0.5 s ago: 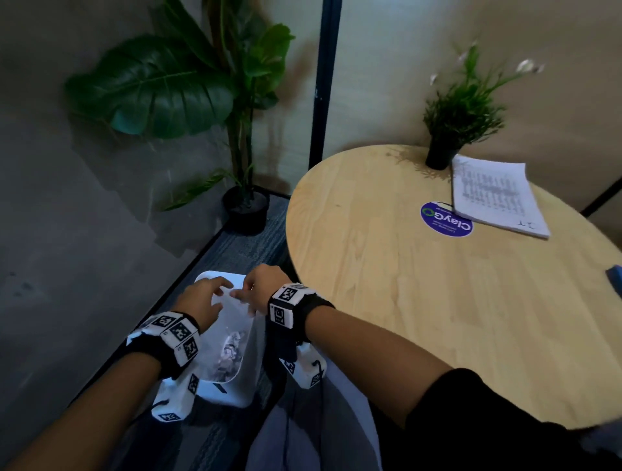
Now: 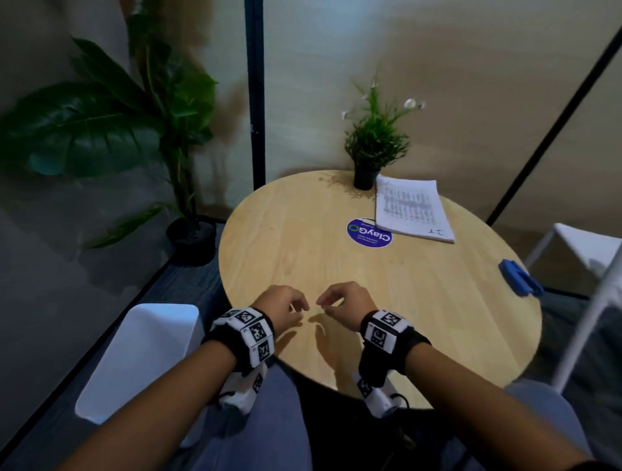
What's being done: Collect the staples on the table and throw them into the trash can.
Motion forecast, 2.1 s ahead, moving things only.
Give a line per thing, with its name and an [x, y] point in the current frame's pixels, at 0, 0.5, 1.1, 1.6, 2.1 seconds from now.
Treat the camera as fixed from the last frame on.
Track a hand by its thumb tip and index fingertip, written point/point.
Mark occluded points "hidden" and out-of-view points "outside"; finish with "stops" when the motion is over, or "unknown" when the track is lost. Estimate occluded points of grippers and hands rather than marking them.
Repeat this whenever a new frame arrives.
left hand: [302, 313]/[307, 306] [355, 330]/[353, 322] [345, 327]/[343, 325] [258, 284]/[259, 289] [136, 340]/[148, 339]
right hand: [326, 308]/[316, 305] [383, 333]/[372, 334] [386, 344]/[377, 342] [386, 352]/[380, 353] unknown

